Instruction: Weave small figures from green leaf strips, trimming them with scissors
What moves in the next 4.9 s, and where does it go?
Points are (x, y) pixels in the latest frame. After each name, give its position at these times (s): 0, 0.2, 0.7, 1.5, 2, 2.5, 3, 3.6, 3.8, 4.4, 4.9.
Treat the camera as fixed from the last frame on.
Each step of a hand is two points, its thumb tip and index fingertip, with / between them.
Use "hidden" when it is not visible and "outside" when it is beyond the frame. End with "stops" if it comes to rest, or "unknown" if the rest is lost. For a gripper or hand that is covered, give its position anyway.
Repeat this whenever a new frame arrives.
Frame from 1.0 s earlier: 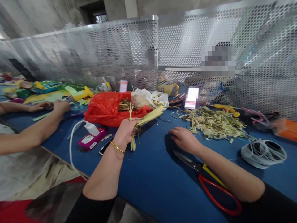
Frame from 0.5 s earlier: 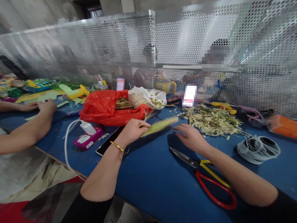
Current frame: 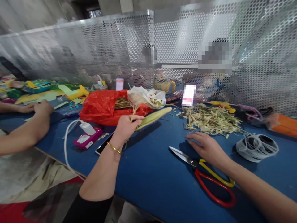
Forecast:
small woven leaf figure: (134, 113) (129, 108) (134, 113) (139, 114) (140, 116) (140, 115) (140, 115) (141, 115) (142, 115) stops
left hand: (143, 122)/(145, 118) (139, 119)/(140, 114) (136, 119)/(139, 116) (136, 120)/(139, 117) (141, 119)/(139, 117) (142, 118)/(140, 116) (142, 118)/(140, 117) (142, 119)/(141, 118) (144, 119)/(142, 118) (144, 119)/(143, 119) (146, 121)/(144, 122)
right hand: (190, 140)/(184, 138) (197, 148)/(190, 146) (200, 155)/(194, 153) (216, 133)/(209, 132) (166, 132)/(161, 126) (168, 132)/(162, 130) (169, 125)/(169, 126) (198, 120)/(198, 110) (174, 132)/(170, 127) (165, 130)/(159, 135) (205, 141)/(203, 133)

